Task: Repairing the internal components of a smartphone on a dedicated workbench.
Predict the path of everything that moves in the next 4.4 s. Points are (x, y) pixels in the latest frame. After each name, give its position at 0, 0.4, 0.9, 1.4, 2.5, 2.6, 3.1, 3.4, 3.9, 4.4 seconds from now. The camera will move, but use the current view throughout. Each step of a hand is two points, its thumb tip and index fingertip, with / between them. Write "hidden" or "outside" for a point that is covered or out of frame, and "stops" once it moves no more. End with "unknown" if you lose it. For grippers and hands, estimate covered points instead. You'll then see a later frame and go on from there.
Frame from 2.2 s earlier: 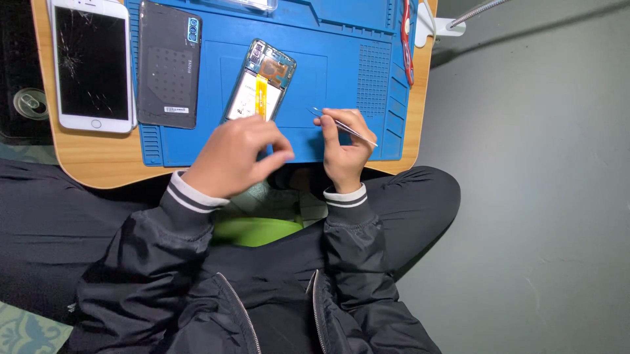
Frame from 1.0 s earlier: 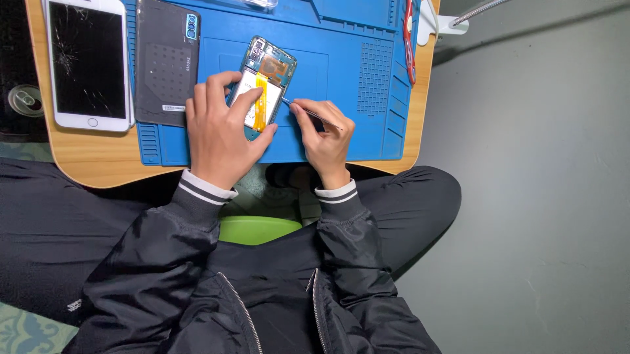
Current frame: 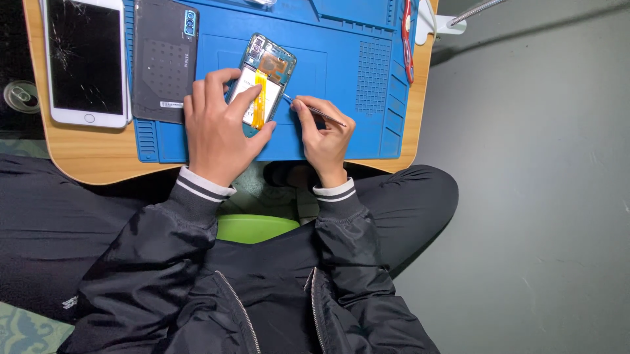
metal tweezers: (316, 111) (326, 111) (317, 132) (339, 130) (330, 93) (324, 100) (305, 113) stops
left hand: (269, 119)/(257, 90) (270, 119)/(257, 90) (276, 118)/(274, 120) (278, 118)/(272, 126) (279, 131)/(262, 87) (273, 125)/(260, 92) (272, 125)/(255, 94) stops
right hand: (298, 99)/(294, 99) (306, 98)/(303, 96) (290, 124)/(290, 124) (311, 122)/(313, 118) (322, 91)/(316, 74) (310, 97)/(309, 84) (292, 105)/(289, 102) (296, 101)/(286, 89) stops

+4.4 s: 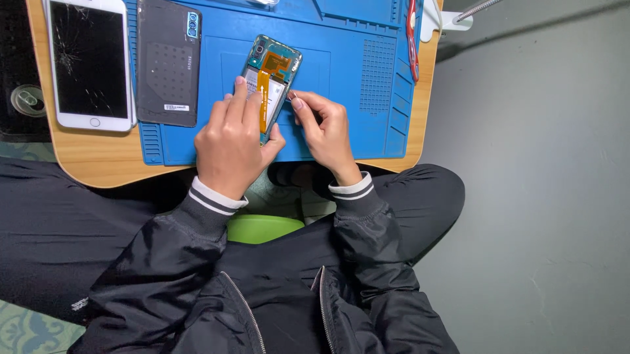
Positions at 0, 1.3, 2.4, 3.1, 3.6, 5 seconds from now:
opened teal smartphone: (264, 88) (278, 103) (281, 106) (280, 107) (280, 108) (281, 125)
metal tweezers: (308, 110) (310, 122) (300, 123) (299, 123) (297, 121) (358, 116)
left hand: (273, 126)/(256, 96) (270, 106)/(278, 99) (273, 109)/(278, 102) (272, 110)/(279, 102) (271, 111)/(277, 104) (270, 115)/(261, 106)
right hand: (295, 99)/(283, 92) (301, 111)/(293, 106) (293, 114)/(285, 107) (294, 116)/(285, 111) (296, 116)/(285, 114) (335, 107)/(329, 113)

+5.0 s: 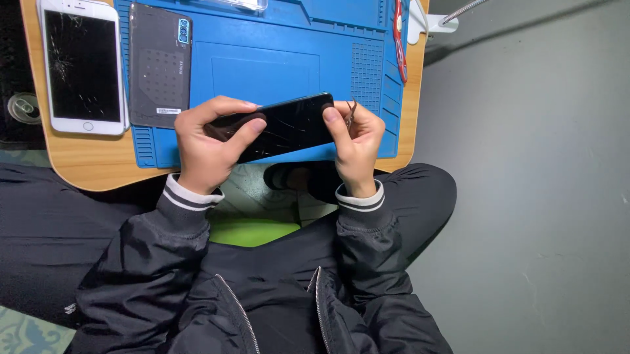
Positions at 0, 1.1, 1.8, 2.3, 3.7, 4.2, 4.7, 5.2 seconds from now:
opened teal smartphone: (275, 128) (280, 129) (270, 142) (271, 143) (282, 112) (280, 120) (272, 123) (273, 134)
metal tweezers: (351, 118) (327, 169) (307, 152) (306, 151) (327, 144) (334, 87) (316, 94) (315, 108)
left hand: (263, 118)/(255, 109) (295, 134)/(302, 134) (293, 131)/(299, 125) (295, 133)/(299, 128) (299, 125)/(291, 69) (302, 99)/(288, 109) (279, 83)/(274, 68) (279, 90)/(282, 80)
right hand: (328, 109)/(323, 116) (300, 144)/(304, 135) (304, 148)/(296, 133) (304, 148)/(296, 131) (292, 145)/(307, 102) (309, 78)/(302, 82) (318, 89)/(294, 76) (315, 105)/(294, 99)

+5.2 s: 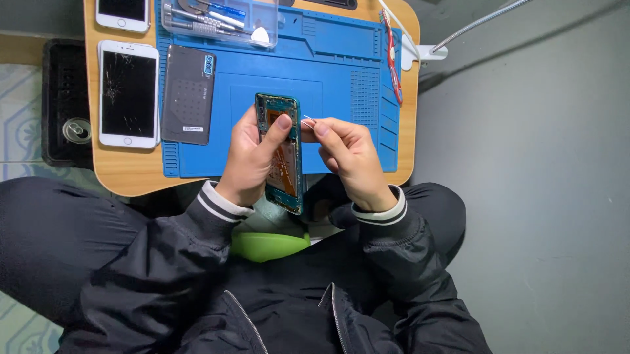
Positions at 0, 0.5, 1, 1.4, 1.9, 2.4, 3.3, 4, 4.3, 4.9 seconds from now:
opened teal smartphone: (281, 153) (265, 152) (246, 122) (262, 112) (273, 109) (287, 110) (286, 109) (290, 121) (290, 117) (294, 111)
metal tweezers: (318, 129) (303, 133) (288, 106) (299, 94) (308, 98) (313, 108) (310, 110) (305, 118) (305, 116) (330, 106)
left hand: (285, 114)/(288, 106) (266, 116)/(267, 108) (258, 89)/(249, 79) (262, 79)/(258, 74) (271, 92)/(250, 71) (289, 107)/(301, 77) (293, 109)/(290, 103) (294, 121)/(294, 119) (294, 120)/(294, 116) (285, 107)/(288, 105)
right hand: (317, 125)/(299, 122) (302, 130)/(287, 124) (290, 105)/(273, 99) (302, 90)/(285, 86) (312, 96)/(297, 90) (316, 107)/(300, 103) (309, 112)/(293, 105) (310, 121)/(310, 128) (307, 118)/(309, 124) (325, 110)/(326, 112)

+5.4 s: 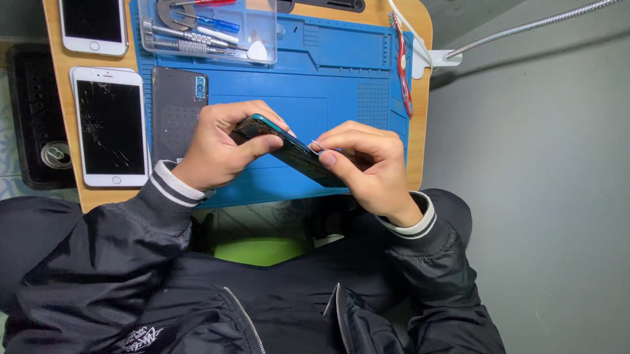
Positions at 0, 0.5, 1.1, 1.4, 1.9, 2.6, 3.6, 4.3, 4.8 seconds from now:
opened teal smartphone: (292, 152) (286, 151) (272, 133) (265, 132) (262, 130) (240, 97) (233, 100) stops
metal tweezers: (325, 149) (332, 146) (346, 148) (341, 154) (340, 154) (327, 141) (331, 155) (325, 154) (319, 155)
left hand: (284, 139)/(285, 132) (281, 121)/(280, 113) (260, 96)/(256, 81) (255, 92)/(250, 78) (252, 89)/(244, 72) (285, 128)/(277, 99) (284, 131)/(275, 103) (287, 133)/(284, 120) (285, 137)/(274, 112)
right hand: (320, 152)/(314, 153) (323, 145)/(312, 142) (321, 152)/(318, 142) (320, 154)/(314, 156) (318, 152)/(312, 153) (321, 138)/(308, 131) (314, 145)/(301, 134) (310, 145)/(301, 130) (309, 144)/(297, 135)

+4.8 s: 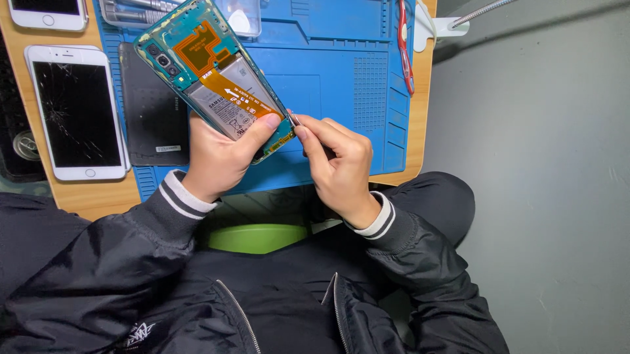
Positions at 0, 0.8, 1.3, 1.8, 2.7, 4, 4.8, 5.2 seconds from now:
opened teal smartphone: (217, 80) (220, 82) (232, 85) (254, 98) (240, 90) (278, 154) (279, 137) (279, 138)
metal tweezers: (313, 138) (311, 139) (310, 139) (324, 115) (320, 133) (340, 127) (331, 148) (330, 150)
left hand: (276, 118)/(262, 89) (277, 121)/(266, 103) (283, 129)/(268, 106) (299, 142)/(285, 116) (276, 127)/(269, 92) (299, 135)/(302, 115) (296, 133)/(299, 127) (297, 135)/(301, 129)
right hand: (301, 125)/(288, 116) (298, 127)/(287, 124) (299, 128)/(291, 131) (321, 112)/(302, 111) (319, 131)/(293, 131) (317, 120)/(315, 135) (322, 140)/(310, 124) (321, 142)/(308, 125)

